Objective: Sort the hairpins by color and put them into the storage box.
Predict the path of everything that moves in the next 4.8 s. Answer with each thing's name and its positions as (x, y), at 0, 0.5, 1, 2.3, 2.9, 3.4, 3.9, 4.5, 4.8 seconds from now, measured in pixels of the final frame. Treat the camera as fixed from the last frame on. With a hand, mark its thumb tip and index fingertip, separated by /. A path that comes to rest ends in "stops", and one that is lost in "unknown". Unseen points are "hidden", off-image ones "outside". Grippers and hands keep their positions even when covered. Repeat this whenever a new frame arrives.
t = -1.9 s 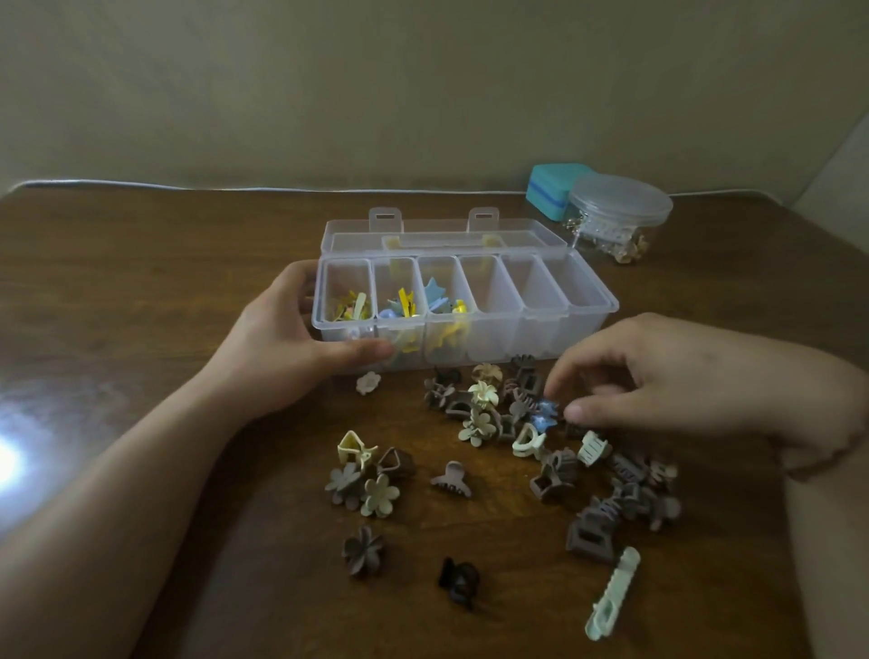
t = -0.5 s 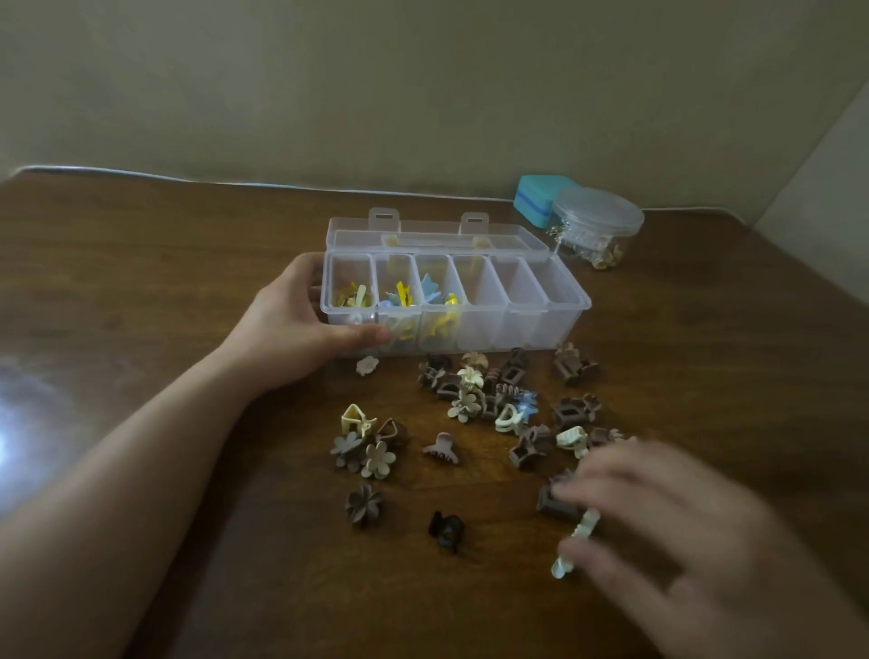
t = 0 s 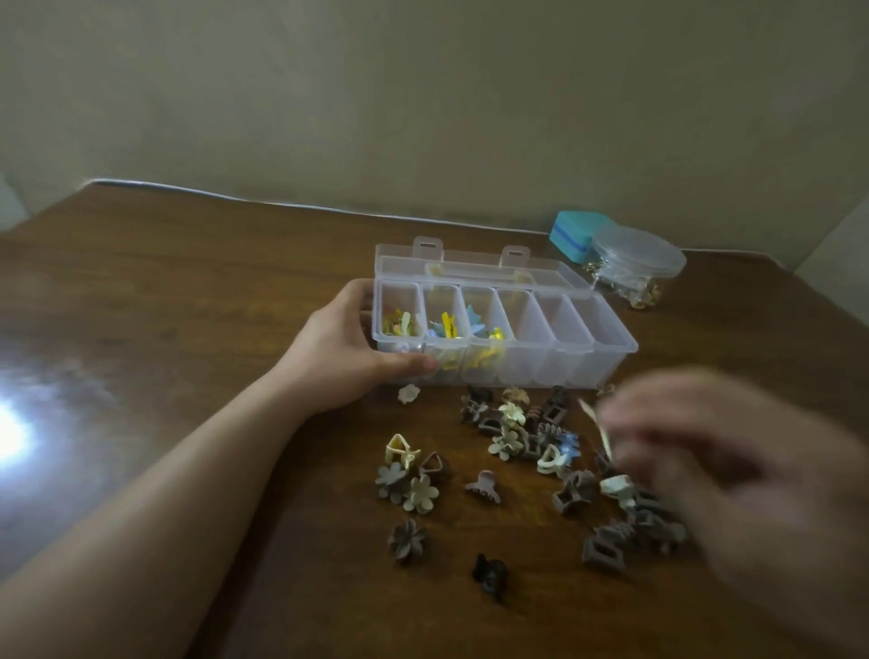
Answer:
long pale green hairpin: (597, 425) (432, 353) hidden (434, 325) stops
brown triangle clip: (434, 465) (434, 465) (434, 465) (513, 309) hidden hidden hidden hidden hidden
left hand: (435, 359)/(399, 280) (432, 361)/(398, 280) (430, 357)/(397, 281) (393, 361)/(367, 265) (411, 346)/(388, 256) (405, 336)/(392, 280) (403, 335)/(394, 286) stops
right hand: (603, 444)/(589, 421) (440, 357)/(422, 344) (426, 430)/(397, 423) (515, 324)/(495, 299) (434, 414)/(420, 382) (491, 327)/(484, 302) (457, 406)/(451, 386) (453, 393)/(436, 370) (462, 399)/(427, 378)

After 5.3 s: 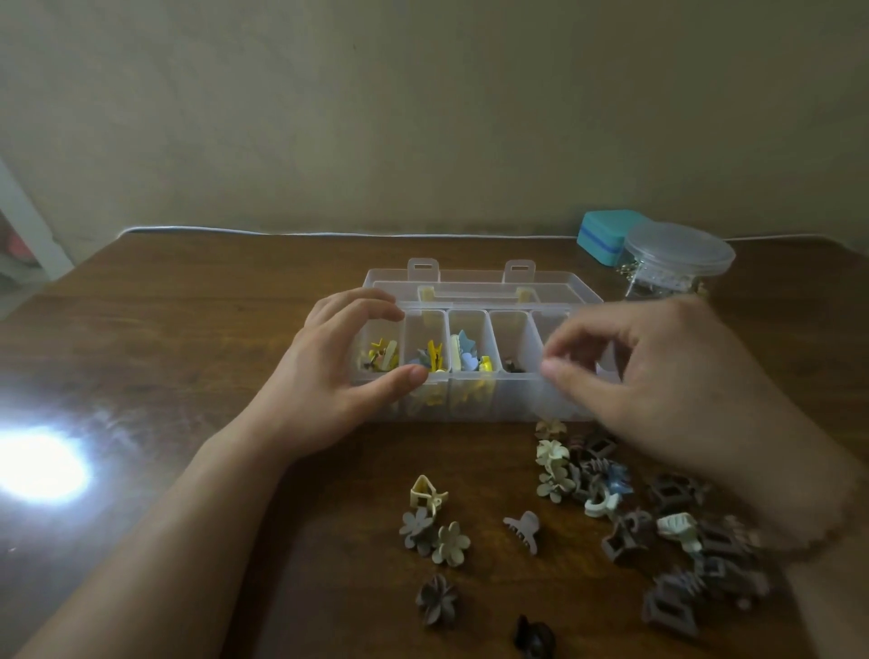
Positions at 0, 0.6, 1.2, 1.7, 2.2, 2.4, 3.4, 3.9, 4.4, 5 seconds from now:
cream triangle clip: (428, 493) (428, 493) (428, 493) (529, 346) hidden hidden hidden hidden hidden hidden
grey flower clip: (417, 529) (417, 529) (417, 529) (417, 529) (415, 524) (426, 509) hidden hidden hidden hidden
beige flower clip: (451, 543) (451, 543) (451, 543) (451, 543) hidden hidden (464, 426) (509, 366) hidden hidden
mauve claw clip: (524, 530) (524, 530) (524, 530) (524, 530) (524, 530) (524, 530) (524, 530) (524, 530) (523, 504) hidden
right hand: (529, 366)/(530, 370) (500, 396)/(505, 389) (447, 512)/(379, 490) (530, 361)/(514, 333) (378, 559)/(384, 515) (386, 525)/(394, 503) (483, 436)/(464, 426) (519, 357)/(504, 351) (513, 505)/(477, 489) (445, 633)/(385, 586)

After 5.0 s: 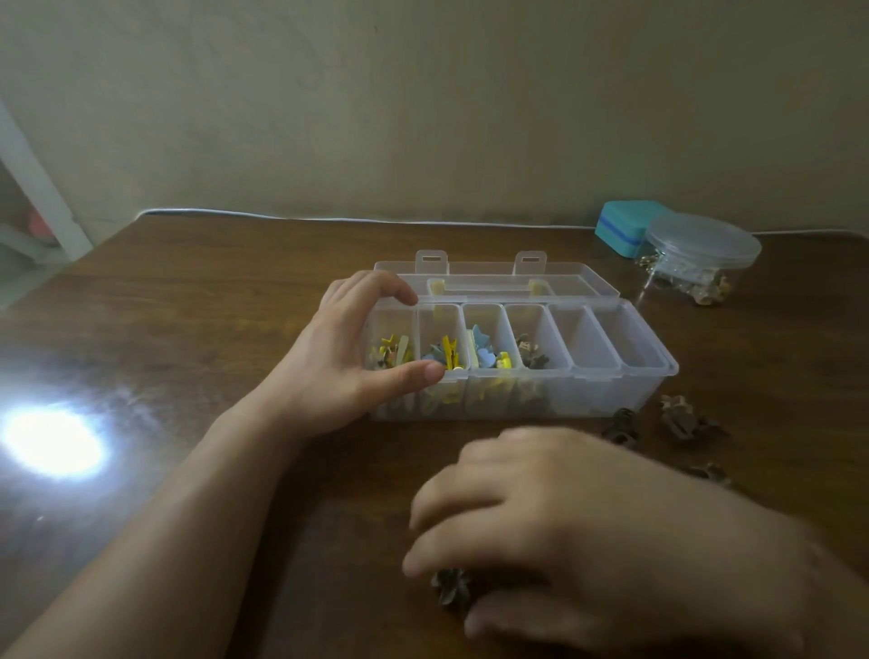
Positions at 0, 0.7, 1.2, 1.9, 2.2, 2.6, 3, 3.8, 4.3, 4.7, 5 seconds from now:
clear plastic storage box: (511, 349) (511, 349) (511, 349) (511, 349) (511, 349) (511, 349) (511, 349) (511, 349) (496, 355) (485, 360) (475, 363)
black claw clip: (549, 624) (549, 624) (549, 624) (549, 624) (549, 624) (549, 624) (549, 624) (549, 624) (549, 624) (557, 455) (562, 340)
cream flower clip: (569, 449) (569, 449) (573, 455) (606, 404) (580, 434) hidden hidden hidden hidden hidden hidden
beige flower clip: (571, 478) (571, 478) (556, 479) (566, 422) (558, 499) stops
blue claw clip: (638, 474) (638, 474) (638, 474) (638, 474) (638, 474) (638, 474) (638, 474) (495, 339) (477, 344) (462, 349) (451, 352)
right hand: (463, 614)/(403, 566) (550, 347)/(546, 344) (529, 494)/(512, 454) (554, 439)/(574, 420) (560, 466)/(534, 436) (625, 338)/(616, 328) (633, 476)/(582, 453) (478, 330)/(498, 333) unknown

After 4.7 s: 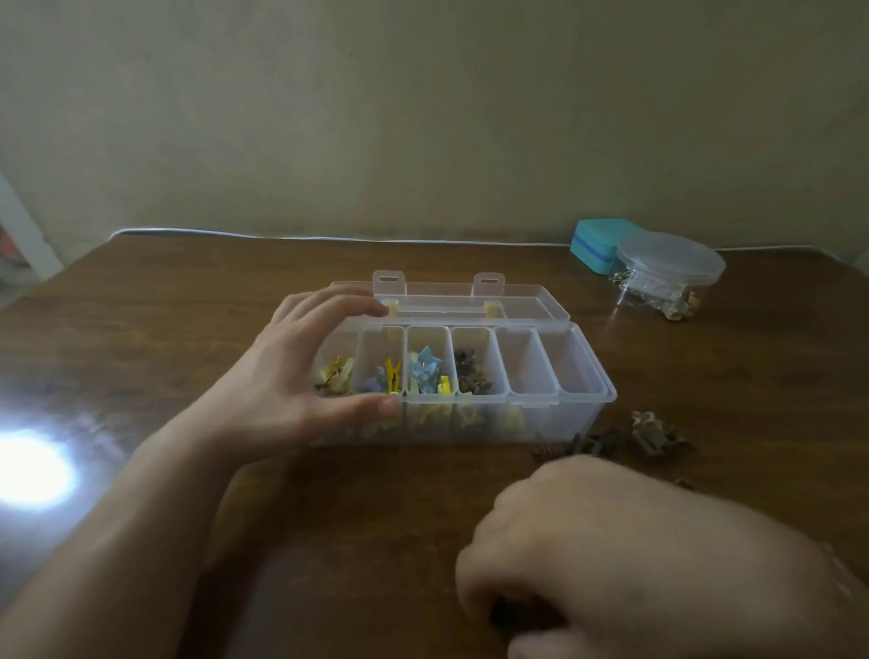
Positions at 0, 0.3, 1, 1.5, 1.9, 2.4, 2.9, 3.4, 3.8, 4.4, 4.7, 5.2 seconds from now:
clear plastic storage box: (455, 381) (445, 384) (424, 382) (428, 390) stops
black claw clip: (524, 476) (527, 361) (495, 402) (495, 402) (495, 402) (495, 402) hidden hidden hidden hidden hidden hidden
beige flower clip: (528, 521) (528, 521) (528, 521) (528, 521) (528, 521) (521, 344) (498, 397) hidden hidden hidden hidden hidden
blue claw clip: (432, 370) (421, 373) (399, 370) (405, 376) stops
white claw clip: (593, 522) (593, 522) (593, 522) (593, 522) (593, 522) (593, 522) (593, 522) (593, 522) (593, 522) (593, 522) (590, 525) (529, 360)
small mauve claw clip: (562, 482) (562, 482) (562, 482) (562, 482) (562, 482) (562, 482) (549, 494) (507, 393) hidden hidden hidden hidden
small reddish-brown claw clip: hidden hidden hidden hidden hidden (527, 478) (527, 478) (527, 478) (528, 477) (497, 396) (497, 396) hidden

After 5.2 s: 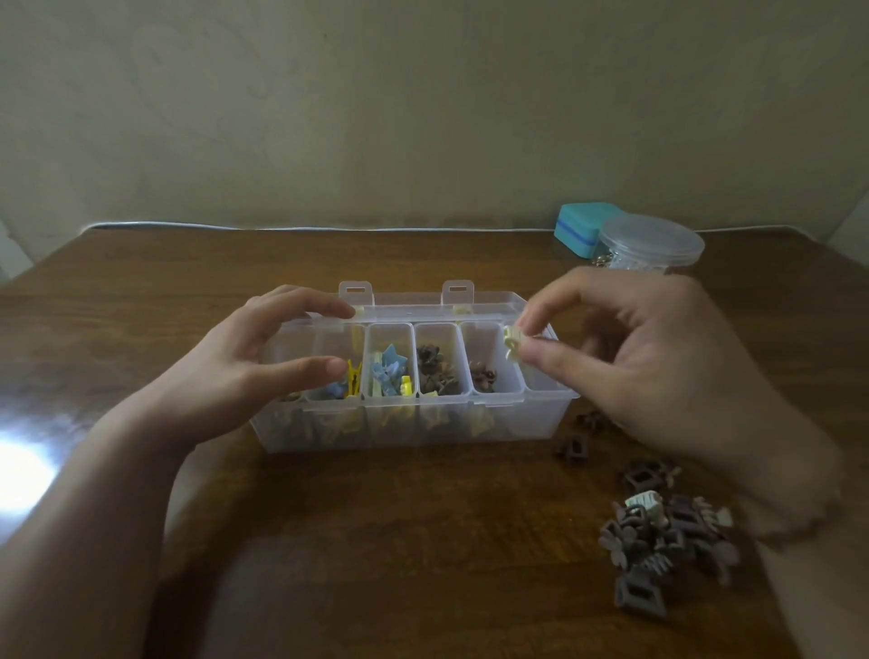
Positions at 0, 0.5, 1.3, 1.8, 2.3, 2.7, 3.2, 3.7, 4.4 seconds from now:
white claw clip: (513, 341) (491, 384) stops
dark square claw clip: (572, 448) (575, 446) (483, 360) (483, 360) (483, 360) hidden hidden hidden hidden
small tan claw clip: hidden hidden hidden hidden (631, 402) (625, 392) (528, 379) (528, 379) hidden
right hand: (512, 354)/(518, 342) (564, 453)/(571, 426) (529, 302)/(522, 278) (579, 426)/(563, 409) (592, 305)/(587, 300) (601, 378)/(606, 380) (591, 309)/(596, 312) (653, 426)/(627, 410) (615, 449)/(590, 417)

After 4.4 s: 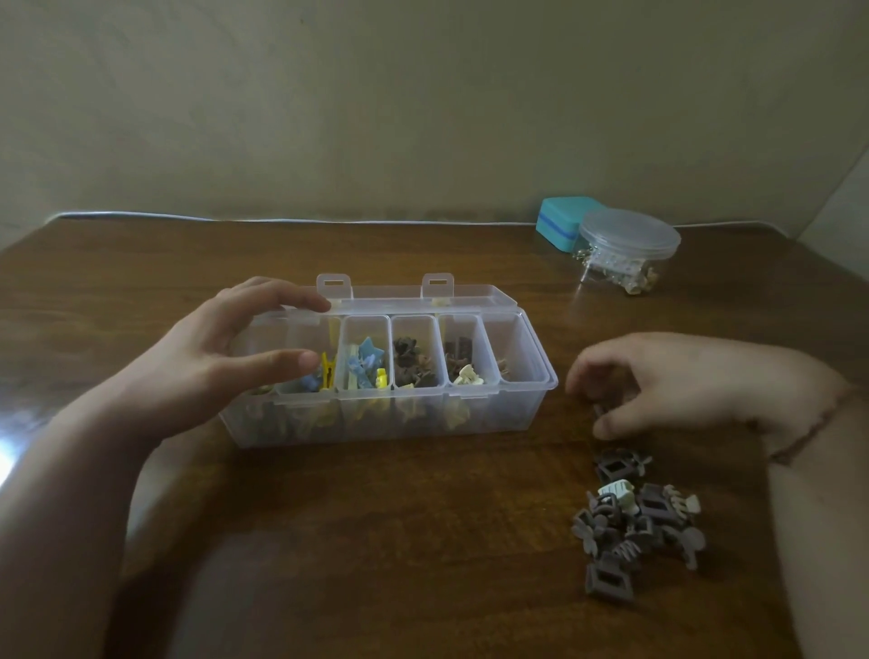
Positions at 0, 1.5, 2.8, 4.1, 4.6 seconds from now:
small brown claw clip: (638, 459) (534, 309) hidden hidden hidden
right hand: (590, 439)/(565, 408) (526, 310)/(529, 292) (595, 477)/(572, 437) (597, 295)/(603, 288) (462, 350)/(464, 326)

